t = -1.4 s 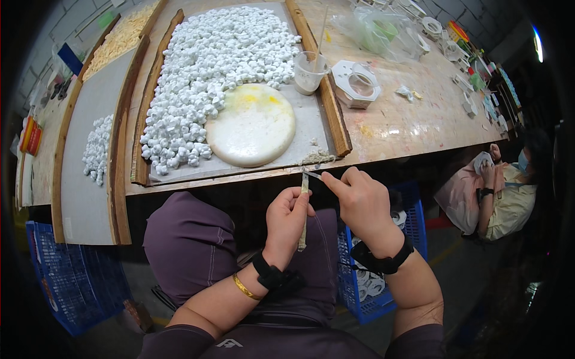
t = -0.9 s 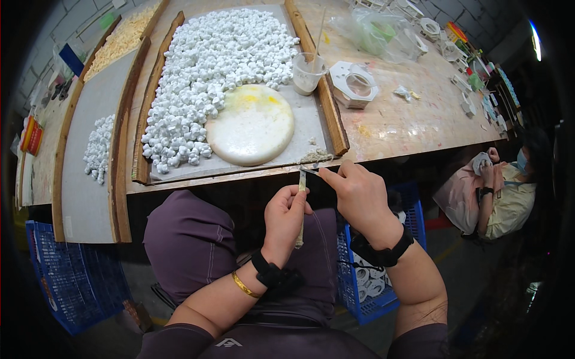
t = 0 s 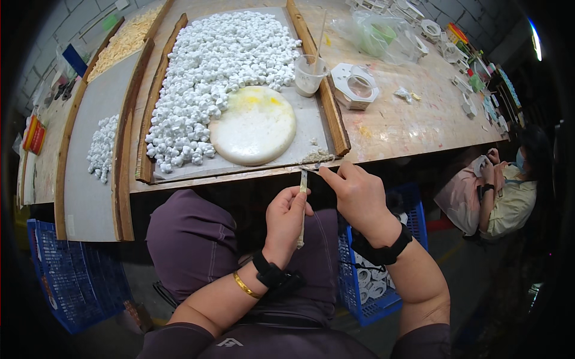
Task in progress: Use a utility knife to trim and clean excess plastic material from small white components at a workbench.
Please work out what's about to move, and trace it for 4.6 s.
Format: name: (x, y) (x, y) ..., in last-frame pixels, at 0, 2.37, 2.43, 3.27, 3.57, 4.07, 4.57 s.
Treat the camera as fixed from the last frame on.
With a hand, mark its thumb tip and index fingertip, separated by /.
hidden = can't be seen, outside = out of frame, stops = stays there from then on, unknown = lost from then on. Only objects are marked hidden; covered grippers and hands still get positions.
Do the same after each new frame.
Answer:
craft knife with pale taped handle: (302, 206) (301, 208) (301, 208) (297, 203) (298, 203) (292, 205) (292, 199)
left hand: (304, 193)/(310, 192) (304, 193)/(310, 191) (304, 193)/(310, 191) (297, 187)/(305, 185) (298, 188)/(306, 186) (292, 192)/(300, 188) (290, 186)/(296, 186)
right hand: (340, 186)/(328, 170) (334, 186)/(327, 170) (334, 187)/(327, 169) (323, 185)/(318, 166) (320, 184)/(316, 167) (328, 186)/(320, 165) (331, 183)/(319, 162)

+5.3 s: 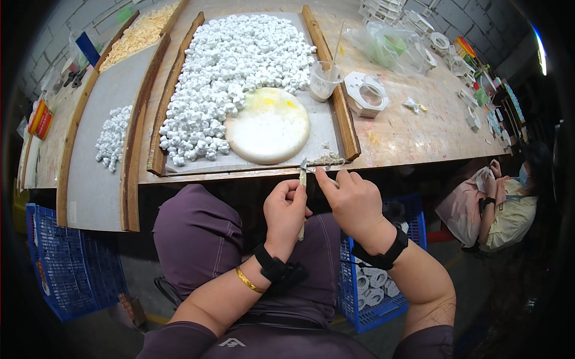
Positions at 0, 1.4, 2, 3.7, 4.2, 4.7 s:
right hand: (333, 191)/(324, 171) (329, 188)/(324, 168) (328, 180)/(321, 158) (331, 186)/(326, 163) (332, 192)/(327, 167) (337, 192)/(330, 164)

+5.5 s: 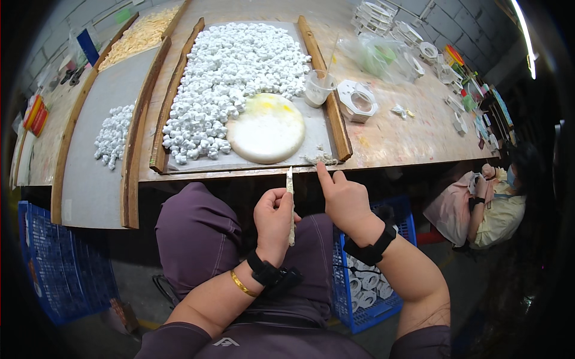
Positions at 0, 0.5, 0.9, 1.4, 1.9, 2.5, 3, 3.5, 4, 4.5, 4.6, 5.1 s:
craft knife with pale taped handle: (290, 205) (293, 206) (294, 206) (308, 195) (307, 191) (309, 196) (306, 198) (297, 204) (300, 209) (288, 205) (289, 207) (289, 209)
craft knife with speckled taped handle: hidden (342, 169) (335, 184) (330, 189) (328, 194) (326, 174) (328, 188) (318, 211) (318, 210) (316, 214) (322, 211) (322, 214)
left hand: (290, 191)/(293, 193) (291, 193)/(295, 195) (293, 194)/(296, 195) (310, 183)/(311, 185) (308, 178)/(309, 180) (310, 184)/(312, 185) (308, 187)/(308, 188) (295, 208)/(297, 203) (297, 210)/(300, 210) (288, 200)/(292, 202) (290, 204)/(293, 203) (291, 208)/(292, 204)
right hand: (330, 191)/(323, 164) (341, 173)/(339, 151) (332, 180)/(329, 163) (328, 184)/(326, 167) (327, 195)/(324, 177) (327, 190)/(323, 168) (330, 208)/(329, 188) (318, 216)/(317, 195) (316, 215)/(314, 196) (314, 223)/(311, 203) (319, 220)/(319, 200) (321, 222)/(325, 200)

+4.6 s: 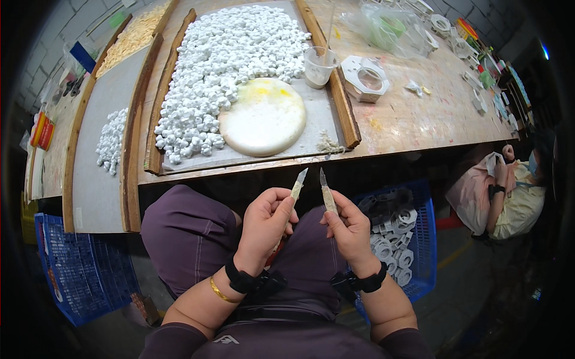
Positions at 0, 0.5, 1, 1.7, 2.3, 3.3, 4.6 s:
craft knife with pale taped handle: (291, 203) (291, 205) (292, 218) (310, 210) (388, 170) (375, 150) (375, 150)
craft knife with speckled taped handle: (330, 205) (328, 209) (329, 207) (343, 222) (398, 194) (399, 140) (100, 251)
left hand: (292, 199)/(296, 198) (294, 204)/(296, 199) (297, 205)/(302, 206) (309, 201)/(312, 201) (339, 199)/(336, 186) (266, 242)/(270, 235) (116, 262)/(119, 255)
right hand: (326, 215)/(326, 192) (328, 217)/(331, 193) (331, 215)/(333, 195) (332, 227)/(336, 214) (381, 188)/(380, 192) (386, 147)/(387, 144) (316, 278)/(315, 268)

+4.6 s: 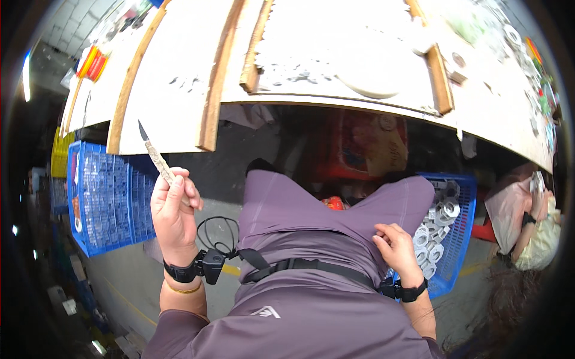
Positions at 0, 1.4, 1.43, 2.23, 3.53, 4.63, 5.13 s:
craft knife with speckled taped handle: (160, 163) (334, 111) (350, 113) (456, 172) (468, 182) hidden hidden
red plastic stool: (334, 204) (366, 257) (366, 255) (357, 244) (363, 252) (355, 267) (348, 267)
left hand: (178, 178)/(184, 171) (340, 138)/(346, 135) (354, 138)/(357, 136) (441, 195)/(435, 189) (451, 193)/(446, 178) (462, 201)/(461, 189) (481, 213)/(482, 212)
right hand: (377, 239)/(378, 228) (363, 274)/(367, 271) (358, 276)/(363, 273) (345, 269)/(351, 263) (348, 266)/(355, 261) (343, 252)/(347, 251) (384, 250)/(386, 249)

